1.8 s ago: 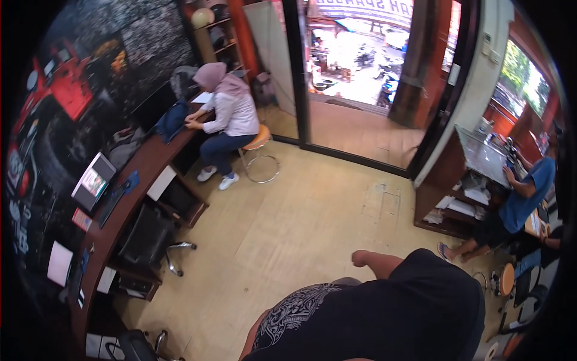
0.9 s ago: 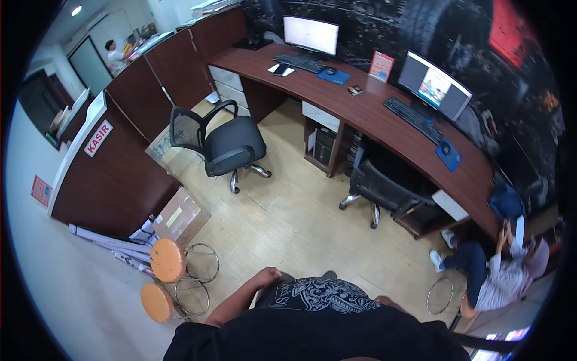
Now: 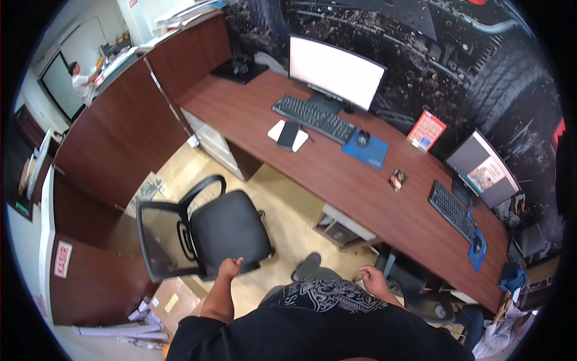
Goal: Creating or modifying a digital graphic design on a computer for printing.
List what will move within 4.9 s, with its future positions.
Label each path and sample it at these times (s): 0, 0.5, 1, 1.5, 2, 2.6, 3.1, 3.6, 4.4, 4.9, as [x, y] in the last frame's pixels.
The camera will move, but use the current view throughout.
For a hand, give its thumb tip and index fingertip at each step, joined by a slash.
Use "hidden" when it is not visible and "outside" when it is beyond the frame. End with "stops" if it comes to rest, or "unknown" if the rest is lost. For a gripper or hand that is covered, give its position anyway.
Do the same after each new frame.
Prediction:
black office chair with armrests: [224, 235] [224, 224] [209, 217] [209, 199] [222, 182] [235, 160] stops
black wired computer mouse: [363, 138] [363, 138] [363, 138] [363, 138] [363, 138] [379, 144] [374, 140] stops
left hand: [244, 259]/[240, 267] [214, 199]/[208, 184] [225, 208]/[224, 206] [225, 193]/[223, 193] [224, 182]/[226, 178] [281, 103]/[280, 91] [282, 102]/[279, 94] unknown
right hand: [362, 273]/[359, 271] [314, 187]/[317, 173] [313, 185]/[317, 178] [318, 176]/[321, 169] [329, 160]/[330, 157] [372, 137]/[379, 136] [369, 137]/[372, 135] stops

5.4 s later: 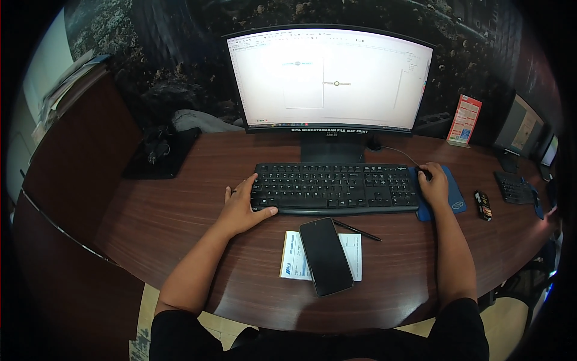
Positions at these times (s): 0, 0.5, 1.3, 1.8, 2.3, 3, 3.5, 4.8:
right hand: [421, 173]/[422, 167] [421, 173]/[423, 166] [421, 172]/[423, 166] [420, 172]/[422, 166] [412, 179]/[409, 169] [421, 180]/[423, 162] [421, 173]/[423, 166] [420, 174]/[422, 168]

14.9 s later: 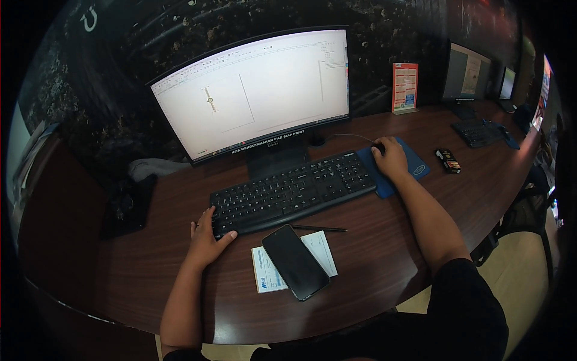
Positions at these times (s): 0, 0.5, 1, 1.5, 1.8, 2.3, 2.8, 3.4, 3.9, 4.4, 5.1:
black wired computer mouse: [380, 147] [379, 147] [379, 147] [379, 147] [379, 147] [379, 147] [380, 149] [381, 151] [371, 166] [380, 149] [380, 150]

